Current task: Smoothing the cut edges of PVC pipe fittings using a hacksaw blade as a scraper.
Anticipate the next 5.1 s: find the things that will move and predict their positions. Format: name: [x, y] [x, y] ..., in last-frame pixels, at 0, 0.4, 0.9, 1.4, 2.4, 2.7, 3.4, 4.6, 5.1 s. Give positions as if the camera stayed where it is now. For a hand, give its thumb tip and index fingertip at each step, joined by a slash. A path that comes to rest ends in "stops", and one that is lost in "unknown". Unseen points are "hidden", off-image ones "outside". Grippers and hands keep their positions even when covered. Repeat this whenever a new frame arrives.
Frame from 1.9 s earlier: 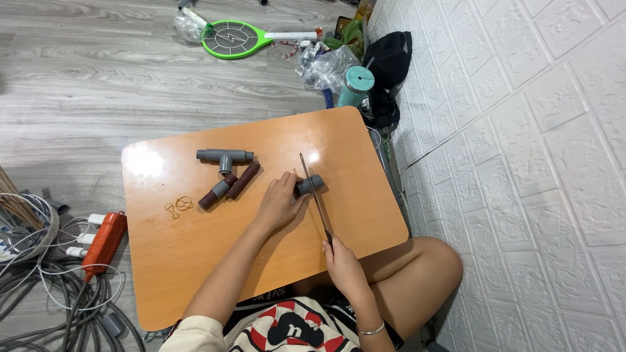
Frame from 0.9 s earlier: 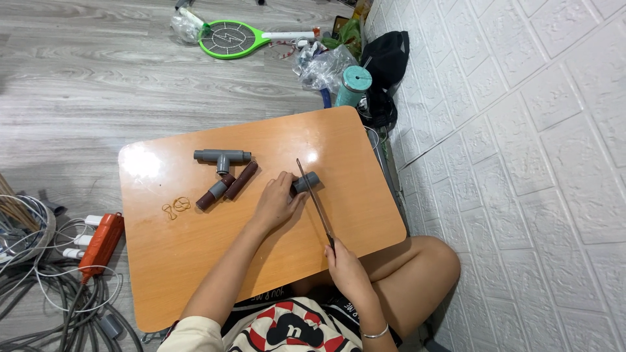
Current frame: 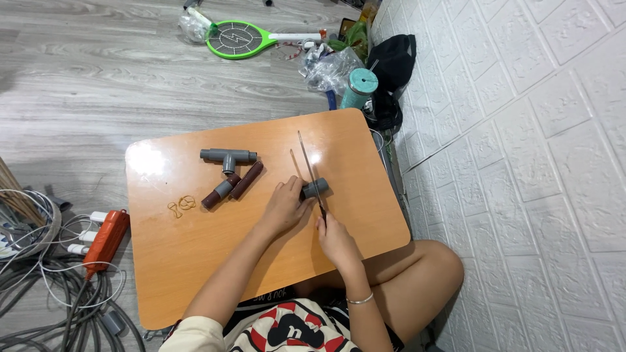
hacksaw blade with black handle: [312, 177] [318, 195] [317, 193] [308, 164] [328, 218] [330, 221] [314, 175] [314, 175] [326, 215]
right hand: [324, 216]/[321, 229] [329, 236]/[328, 251] [328, 237]/[328, 247] [319, 206]/[319, 212] [342, 270]/[340, 275] [344, 268]/[343, 279] [326, 217]/[323, 230] [323, 212]/[318, 227] [336, 252]/[334, 269]

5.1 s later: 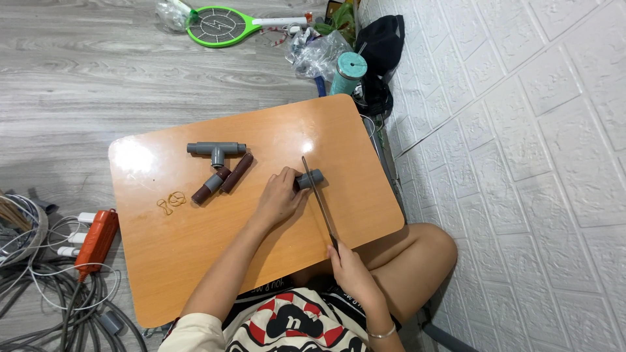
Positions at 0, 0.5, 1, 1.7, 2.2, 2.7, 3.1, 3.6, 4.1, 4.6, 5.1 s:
hacksaw blade with black handle: [320, 203] [310, 183] [306, 173] [302, 159] [304, 161] [317, 192] [307, 169] [305, 169] [314, 165] [303, 168] [300, 170]
short gray PVC coupling: [309, 180] [308, 180] [306, 181] [305, 178] [303, 175] [307, 174] [309, 179] [308, 179] [305, 178] [282, 160] [271, 149]
left hand: [308, 192]/[299, 177] [307, 193]/[299, 178] [304, 192]/[297, 178] [304, 191]/[296, 178] [305, 187]/[296, 176] [305, 185]/[298, 170] [309, 193]/[301, 178] [307, 193]/[299, 178] [305, 187]/[299, 174] [287, 169]/[276, 157] [270, 160]/[262, 154]
right hand: [331, 239]/[330, 256] [324, 223]/[324, 237] [316, 213]/[315, 226] [318, 206]/[312, 198] [321, 210]/[313, 201] [330, 237]/[330, 243] [324, 211]/[322, 222] [317, 208]/[314, 220] [321, 206]/[317, 218] [318, 209]/[315, 221] [318, 209]/[311, 216]

